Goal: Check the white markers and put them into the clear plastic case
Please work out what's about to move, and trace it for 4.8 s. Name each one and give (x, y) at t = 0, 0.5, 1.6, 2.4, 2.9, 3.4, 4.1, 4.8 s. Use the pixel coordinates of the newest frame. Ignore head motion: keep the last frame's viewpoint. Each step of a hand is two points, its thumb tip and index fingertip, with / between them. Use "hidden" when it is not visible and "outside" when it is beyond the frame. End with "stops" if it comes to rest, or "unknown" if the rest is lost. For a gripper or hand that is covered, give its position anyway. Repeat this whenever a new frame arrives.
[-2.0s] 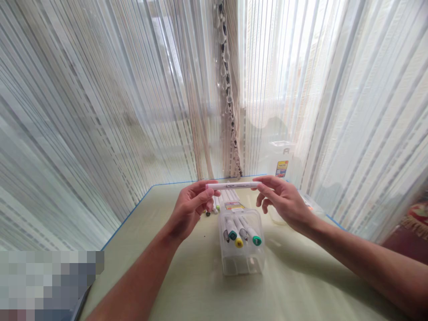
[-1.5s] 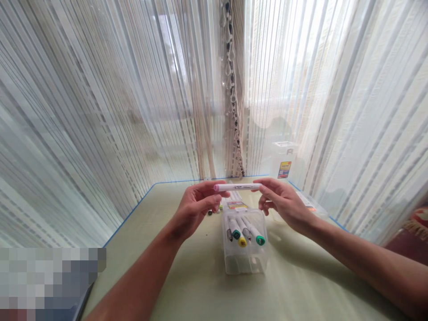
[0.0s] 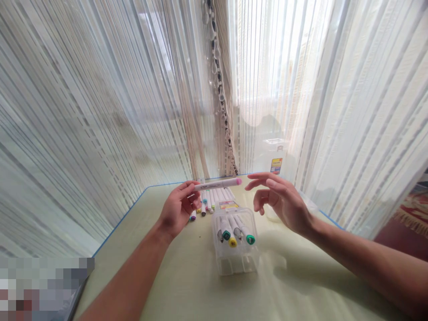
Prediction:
white marker with pink ends: (218, 184) (216, 186) (229, 187) stops
left hand: (198, 185)/(200, 186) (198, 185)/(199, 186) (210, 189)/(211, 188) (210, 188)/(214, 192) (210, 188)/(213, 192) (210, 190)/(212, 192) (211, 192)/(213, 190) (212, 192)/(213, 188)
right hand: (263, 181)/(249, 179) (260, 187)/(250, 179) (252, 181)/(250, 192) (251, 180)/(245, 189) (252, 181)/(246, 190) (249, 189)/(246, 188) (245, 190)/(243, 190) (245, 191)/(243, 187)

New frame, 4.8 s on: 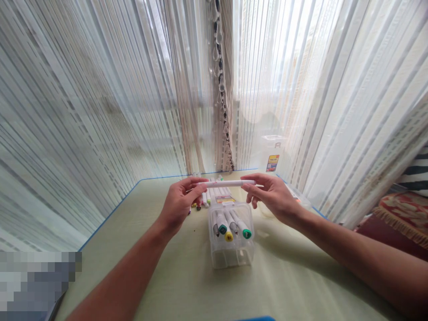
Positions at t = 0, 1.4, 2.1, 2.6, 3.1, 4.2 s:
left hand: (209, 186)/(209, 182) (209, 182)/(207, 195) (208, 185)/(211, 181) (217, 197)/(217, 185) (207, 185)/(208, 183) (205, 188)/(202, 180)
right hand: (242, 186)/(240, 182) (241, 188)/(240, 189) (244, 183)/(242, 189) (236, 198)/(234, 194) (242, 191)/(240, 185) (251, 198)/(244, 193)

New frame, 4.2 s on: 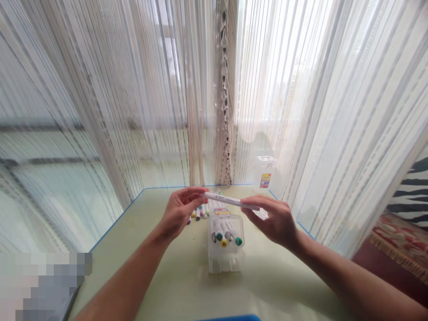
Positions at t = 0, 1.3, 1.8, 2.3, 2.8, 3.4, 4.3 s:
white marker with pink ends: (231, 202) (246, 184) (245, 191) (231, 201) stops
left hand: (208, 200)/(206, 193) (196, 188)/(196, 193) (182, 192)/(181, 201) (209, 197)/(212, 194) (208, 199)/(211, 197) (209, 198)/(211, 198) (205, 196)/(207, 196)
right hand: (245, 211)/(239, 206) (260, 208)/(260, 206) (256, 202)/(255, 197) (247, 209)/(242, 203) (248, 209)/(242, 203) (246, 209)/(241, 204) (248, 211)/(244, 205)

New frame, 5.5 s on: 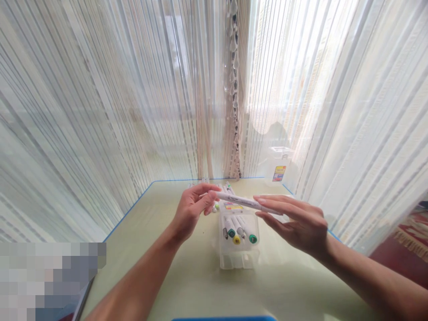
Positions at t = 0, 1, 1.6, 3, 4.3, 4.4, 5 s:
white marker with pink ends: (247, 203) (264, 224) (272, 233) (236, 225) stops
left hand: (217, 193)/(220, 193) (209, 188)/(215, 190) (211, 191)/(216, 192) (192, 187)/(197, 189) (183, 204)/(183, 202) (181, 205)/(182, 204) (206, 185)/(207, 177)
right hand: (260, 212)/(257, 204) (292, 224)/(288, 228) (282, 235)/(283, 239) (256, 241)/(248, 236) (252, 196)/(245, 199) (252, 195)/(245, 198) (260, 190)/(250, 189)

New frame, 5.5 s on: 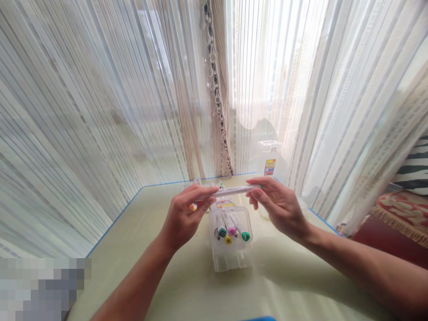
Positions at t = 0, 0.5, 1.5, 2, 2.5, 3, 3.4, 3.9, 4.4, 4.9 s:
left hand: (215, 200)/(219, 190) (213, 193)/(213, 192) (212, 193)/(214, 194) (213, 196)/(217, 192) (218, 196)/(217, 196) (217, 195)/(219, 192) (216, 195)/(218, 192) (209, 190)/(216, 188) (200, 188)/(214, 187) (206, 191)/(214, 189)
right hand: (254, 191)/(248, 184) (251, 192)/(247, 186) (252, 186)/(248, 187) (248, 191)/(246, 191) (246, 195)/(245, 194) (248, 193)/(246, 193) (249, 189)/(245, 190) (252, 184)/(245, 186) (256, 181)/(246, 184) (254, 182)/(248, 182)

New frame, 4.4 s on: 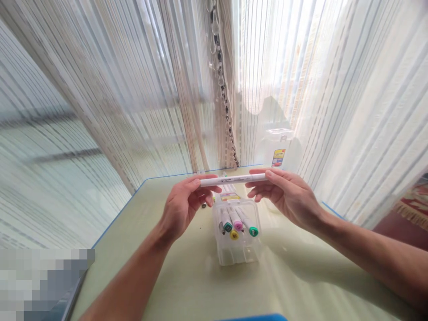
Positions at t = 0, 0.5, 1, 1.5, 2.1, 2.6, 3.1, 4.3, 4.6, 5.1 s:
white marker with green ends: (233, 179) (231, 181) (234, 185) (233, 184) (229, 181) (235, 190) (234, 187) (232, 186) (232, 183) (232, 180)
left hand: (202, 180)/(217, 179) (209, 183)/(217, 181) (222, 189)/(219, 185) (211, 184)/(218, 183) (208, 181)/(216, 179) (223, 193)/(221, 190) (217, 188)/(217, 187) (217, 187)/(218, 184) (213, 184)/(217, 181) (204, 180)/(216, 180)
right hand: (264, 172)/(252, 175) (262, 173)/(254, 174) (252, 185)/(252, 185) (255, 178)/(248, 180) (262, 170)/(250, 175) (250, 187)/(253, 188) (256, 183)/(251, 184) (253, 182)/(249, 183) (255, 178)/(249, 181) (261, 173)/(250, 176)

